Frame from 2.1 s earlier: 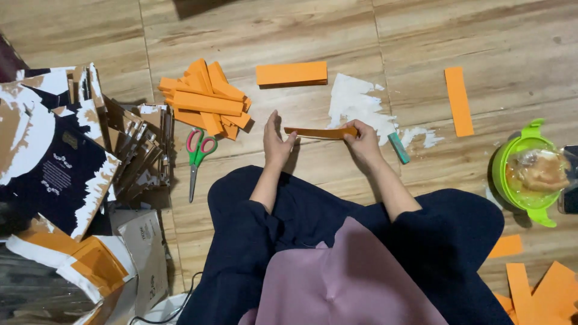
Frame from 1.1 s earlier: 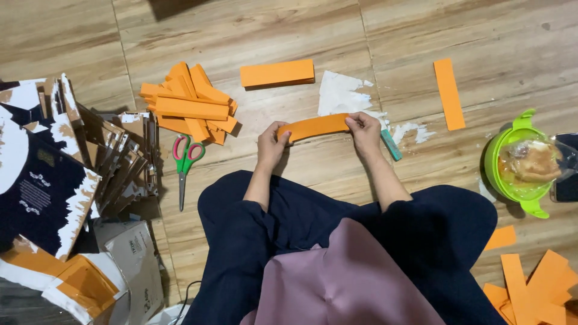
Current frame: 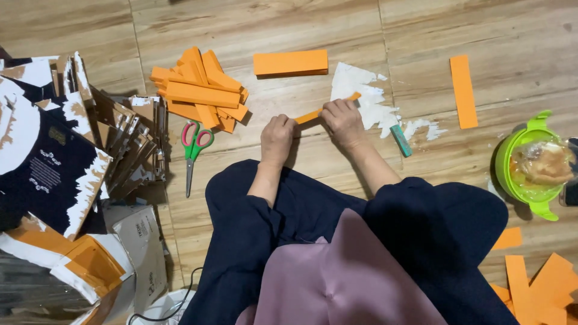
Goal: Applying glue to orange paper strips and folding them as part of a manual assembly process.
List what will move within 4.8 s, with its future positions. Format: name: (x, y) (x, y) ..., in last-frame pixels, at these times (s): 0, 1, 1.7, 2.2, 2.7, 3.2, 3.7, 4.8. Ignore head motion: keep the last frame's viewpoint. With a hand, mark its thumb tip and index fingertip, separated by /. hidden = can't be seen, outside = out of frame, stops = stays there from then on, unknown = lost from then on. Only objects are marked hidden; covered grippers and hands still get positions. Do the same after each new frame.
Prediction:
orange paper strip: (318, 113) (319, 122) (317, 120) (319, 119) (319, 118) (319, 117) (318, 117) (302, 109)
left hand: (294, 121)/(293, 127) (293, 136)/(292, 136) (308, 143)/(298, 105) (335, 158)/(329, 121) (337, 155)/(330, 119) (338, 154)/(330, 117) (327, 153)/(327, 116) (286, 111)/(281, 89)
right hand: (318, 113)/(325, 116) (318, 128)/(321, 127) (315, 127)/(318, 126) (341, 123)/(344, 122) (350, 120)/(349, 120) (349, 118)/(351, 113) (318, 143)/(335, 116) (330, 130)/(333, 129)

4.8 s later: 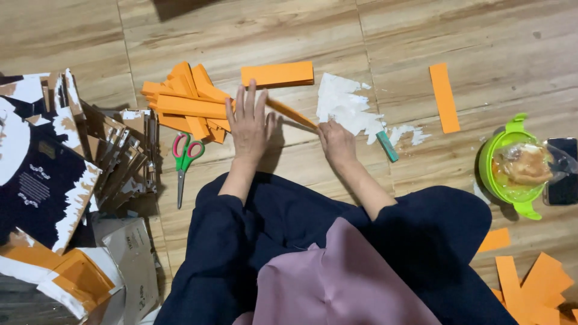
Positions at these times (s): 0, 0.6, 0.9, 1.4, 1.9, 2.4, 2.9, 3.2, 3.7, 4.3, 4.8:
orange paper strip: (287, 110) (288, 118) (288, 116) (285, 115) (288, 111) (292, 119) (290, 121) (290, 121) (290, 123) (283, 123) (292, 114)
short teal block: (387, 146) (387, 146) (351, 125) (290, 120) (296, 109) (315, 126) (312, 136) (305, 124) (293, 121) (281, 100) (305, 156)
left hand: (272, 112)/(265, 91) (296, 137)/(293, 106) (298, 144)/(286, 100) (295, 150)/(279, 99) (301, 134)/(281, 103) (296, 144)/(288, 110) (294, 145)/(287, 111) (295, 145)/(287, 111) (294, 147)/(284, 110) (288, 151)/(277, 110) (294, 143)/(286, 103)
right hand: (316, 130)/(320, 129) (340, 125)/(352, 117) (347, 130)/(350, 120) (291, 122)/(290, 116) (297, 116)/(298, 108) (322, 118)/(310, 110) (307, 127)/(315, 120) (307, 123)/(304, 119) (293, 121)/(293, 116) (285, 105)/(282, 95) (306, 157)/(303, 152)

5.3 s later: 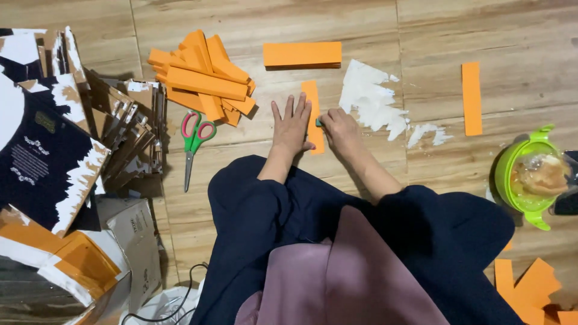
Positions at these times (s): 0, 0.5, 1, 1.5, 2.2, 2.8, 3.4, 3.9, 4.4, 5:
orange paper strip: (313, 117) (314, 117) (309, 111) (301, 160) (314, 183) (306, 175) (190, 54) (205, 59) stops
short teal block: (322, 123) (330, 88) (391, 98) (391, 98) (391, 98) (391, 98) (391, 98) (345, 108) (307, 104) (389, 93)
left hand: (313, 148)/(308, 102) (313, 146)/(309, 101) (320, 146)/(303, 110) (329, 190)/(321, 177) (352, 235)/(341, 224) (334, 210)/(328, 205) (205, 80)/(146, 68) outside outside outside
right hand: (321, 127)/(323, 122) (328, 94)/(331, 84) (316, 130)/(324, 128) (342, 197)/(336, 197) (377, 249)/(374, 242) (350, 227)/(348, 227) (365, 136)/(369, 127) (344, 114)/(347, 101) (309, 112)/(311, 99) (394, 103)/(388, 84)

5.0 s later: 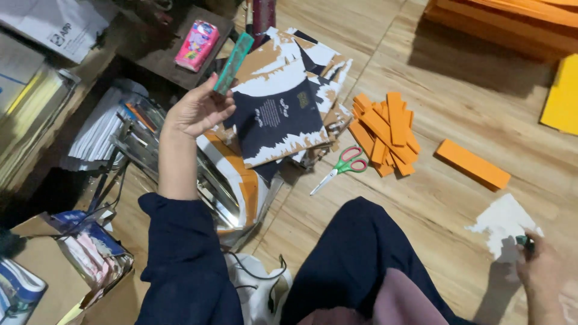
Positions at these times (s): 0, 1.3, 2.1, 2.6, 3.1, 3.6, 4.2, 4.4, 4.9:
orange paper strip: (473, 163) (478, 168) (474, 166) (473, 233) (470, 226) (475, 226) (472, 227) stops
short teal block: (524, 241) outside stops
long teal block: (232, 64) (549, 289) (545, 304) stops
left hand: (212, 77)/(231, 82) (460, 177)/(483, 163) (459, 169)/(466, 167) (468, 240)/(482, 228) (442, 214)/(453, 197) (449, 213)/(453, 210) (442, 215)/(446, 212) (440, 216)/(444, 211) (436, 211)/(434, 208)
right hand: (523, 252)/(527, 234) (524, 278)/(545, 275) (514, 263)/(526, 262) (490, 251)/(488, 248) (493, 246)/(498, 240) (492, 244)/(496, 241) (491, 248)/(501, 241) (492, 247)/(499, 242) (500, 247)/(501, 247)

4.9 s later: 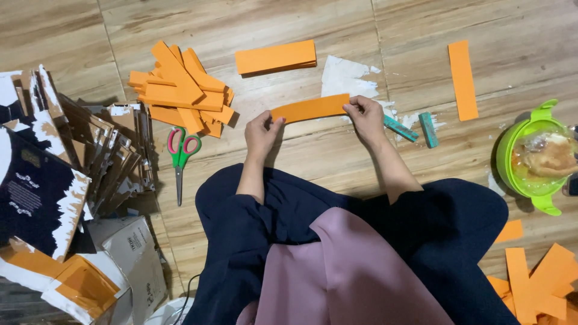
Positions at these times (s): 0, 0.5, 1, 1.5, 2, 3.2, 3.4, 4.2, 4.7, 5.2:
orange paper strip: (311, 108) (299, 119) (291, 117) (303, 108) stops
left hand: (281, 121)/(278, 120) (278, 131)/(279, 130) (279, 119)/(278, 120) (277, 123)/(276, 126) (281, 119)/(278, 123) (324, 145)/(312, 103) (321, 151)/(317, 113) (320, 143)/(314, 105) stops
right hand: (343, 108)/(344, 107) (300, 126)/(300, 116) (296, 114)/(299, 115) (300, 114)/(308, 117) (299, 112)/(305, 112) (306, 104)/(306, 105) (315, 113)/(311, 111) (332, 105)/(334, 101) (336, 103)/(337, 97) (307, 125)/(314, 99)

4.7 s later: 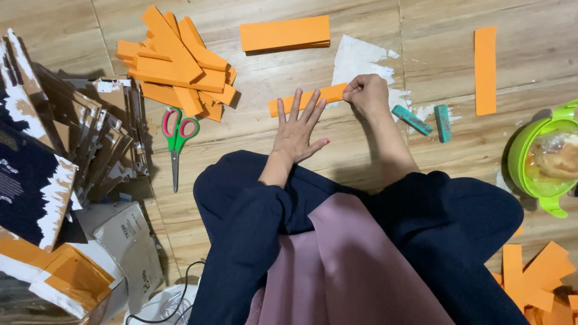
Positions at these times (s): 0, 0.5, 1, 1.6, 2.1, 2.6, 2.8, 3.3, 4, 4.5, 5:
orange paper strip: (310, 99) (310, 101) (307, 99) (311, 97) (305, 95) (308, 96) (306, 98) (306, 98) (307, 98) (293, 93) (296, 97)
left hand: (327, 141)/(324, 101) (324, 144)/(325, 103) (324, 144)/(323, 99) (330, 144)/(327, 100) (332, 141)/(326, 97) (333, 143)/(327, 97) (332, 143)/(326, 98) (323, 144)/(312, 99) (293, 105)/(293, 102) (299, 111)/(300, 85) (303, 119)/(299, 80)
right hand: (346, 98)/(347, 92) (315, 123)/(325, 95) (315, 133)/(333, 101) (340, 102)/(346, 99) (337, 99)/(342, 95) (341, 95)/(346, 90) (352, 106)/(350, 90) (317, 127)/(330, 97) (333, 102)/(335, 101) (304, 123)/(308, 113) (396, 123)/(401, 117)

